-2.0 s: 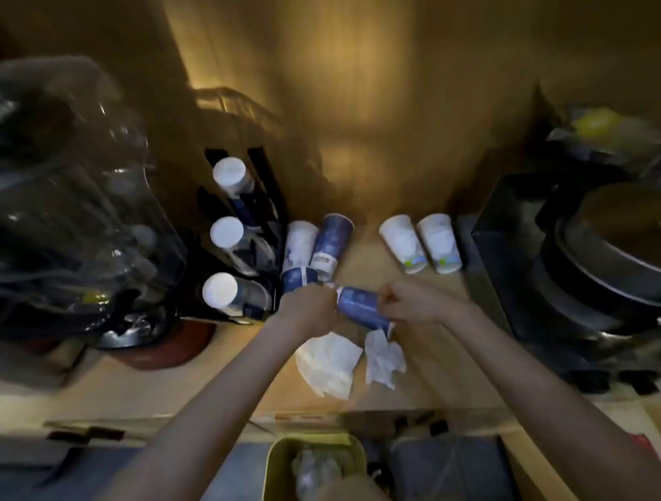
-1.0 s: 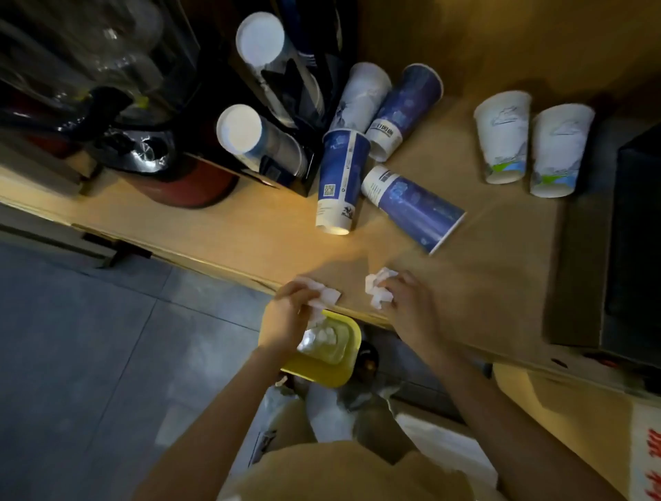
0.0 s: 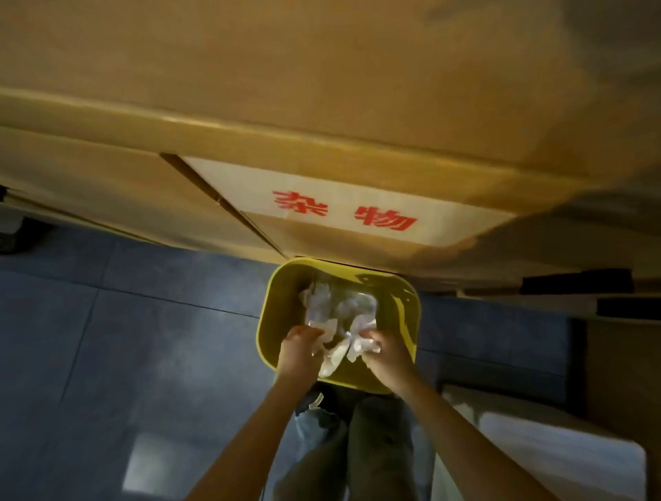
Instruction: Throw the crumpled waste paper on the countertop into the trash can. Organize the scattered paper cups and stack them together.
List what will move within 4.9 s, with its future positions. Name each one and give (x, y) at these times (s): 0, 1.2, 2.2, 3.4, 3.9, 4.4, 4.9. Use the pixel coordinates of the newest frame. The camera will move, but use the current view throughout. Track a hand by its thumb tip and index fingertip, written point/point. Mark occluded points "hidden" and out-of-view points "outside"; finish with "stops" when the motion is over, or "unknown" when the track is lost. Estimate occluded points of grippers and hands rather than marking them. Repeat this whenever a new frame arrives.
large crumpled white tissue: (330, 348) (326, 314) (326, 314) hidden hidden hidden hidden
small crumpled white tissue: (362, 338) (361, 318) (361, 318) hidden hidden hidden hidden

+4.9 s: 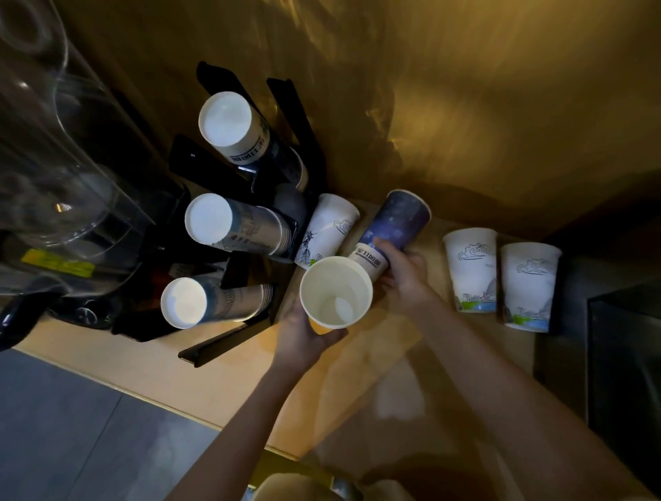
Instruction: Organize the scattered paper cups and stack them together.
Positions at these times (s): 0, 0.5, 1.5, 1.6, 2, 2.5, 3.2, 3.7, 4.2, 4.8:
blue paper cup with white seam: (328, 319) (330, 315) (317, 327) (318, 326) (322, 309) stops
blue paper cup: (390, 233) (383, 227) (320, 301) stops
white printed paper cup: (326, 229) (326, 229) (326, 229) (326, 229) (326, 229) (339, 224) (389, 207) (434, 217) (432, 222) (450, 249)
white printed paper cup: (472, 270) (472, 270) (472, 270) (472, 270) (472, 270) (469, 263) (465, 260) (484, 271) (476, 273) (553, 228)
left hand: (343, 333)/(315, 292) (346, 333)/(315, 286) (342, 335)/(287, 275) (345, 340)/(283, 272) (351, 212)/(340, 202) (361, 228)/(333, 190) (377, 220)/(372, 186) (425, 248)/(408, 210) (406, 219)/(391, 213) (435, 277)/(444, 272)
right hand: (370, 239)/(377, 248) (352, 294)/(378, 242) (322, 330)/(338, 273) (332, 318)/(342, 273) (443, 251)/(445, 241) (451, 253)/(496, 241) (451, 250)/(490, 213) (469, 256)/(518, 216) (467, 257)/(511, 225) (545, 215)/(632, 186)

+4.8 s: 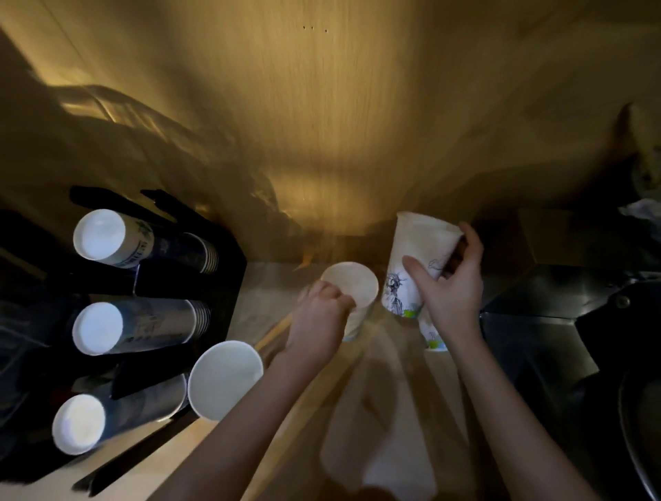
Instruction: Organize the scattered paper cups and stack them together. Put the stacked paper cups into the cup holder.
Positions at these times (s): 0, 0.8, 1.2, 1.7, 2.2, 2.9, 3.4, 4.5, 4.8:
white printed paper cup: (348, 297) (359, 352) (358, 343) (357, 343) (355, 343) (357, 350) (278, 320) outside outside
white printed paper cup: (417, 264) (364, 316) (360, 325) (361, 326) hidden hidden hidden hidden hidden
white printed paper cup: (432, 331) (432, 331) (434, 299) (424, 300) (373, 298) (361, 319) (299, 265) hidden hidden
left hand: (342, 327)/(349, 320) (381, 366)/(342, 307) (370, 359)/(343, 296) (372, 360)/(342, 299) (372, 362)/(344, 302) (376, 360)/(344, 304) (311, 336)/(253, 237) outside outside
right hand: (403, 258)/(460, 221) (361, 349)/(392, 294) (413, 317)/(420, 312) (407, 310)/(444, 303) (351, 345)/(382, 290) (383, 310)/(374, 310) (336, 270)/(308, 330) outside outside/(38, 399)

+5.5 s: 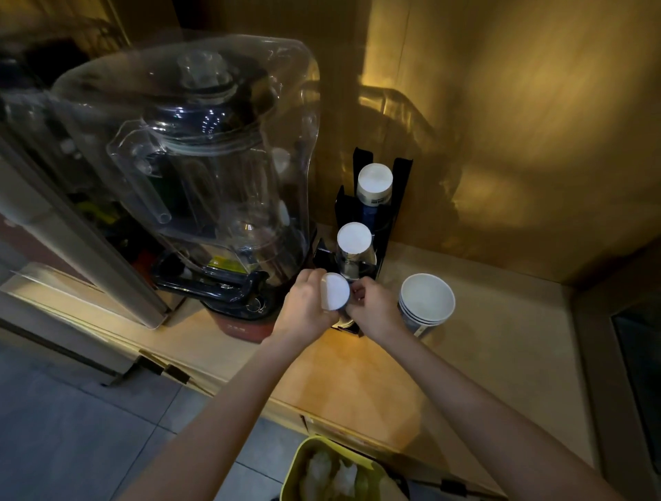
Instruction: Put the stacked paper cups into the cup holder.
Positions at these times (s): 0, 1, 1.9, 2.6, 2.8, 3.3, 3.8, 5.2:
blue paper cup with white seam: (419, 317) (419, 317) (452, 262) (450, 143) (415, 134) (383, 132) (382, 135) (379, 180)
blue paper cup: (427, 299) (427, 299) (461, 244) hidden hidden hidden hidden hidden
left hand: (336, 311)/(327, 272) (414, 321)/(432, 278) (468, 267)/(470, 202) (440, 224)/(425, 174) (450, 153)/(402, 88) (417, 126)/(378, 73) (424, 124)/(384, 72) (406, 180)/(366, 133)
right hand: (340, 301)/(349, 288) (461, 335)/(467, 284) (463, 261)/(430, 291) (436, 203)/(456, 145) (405, 185)/(430, 123) (371, 175)/(384, 127) (372, 185)/(388, 136) (437, 143)/(435, 126)

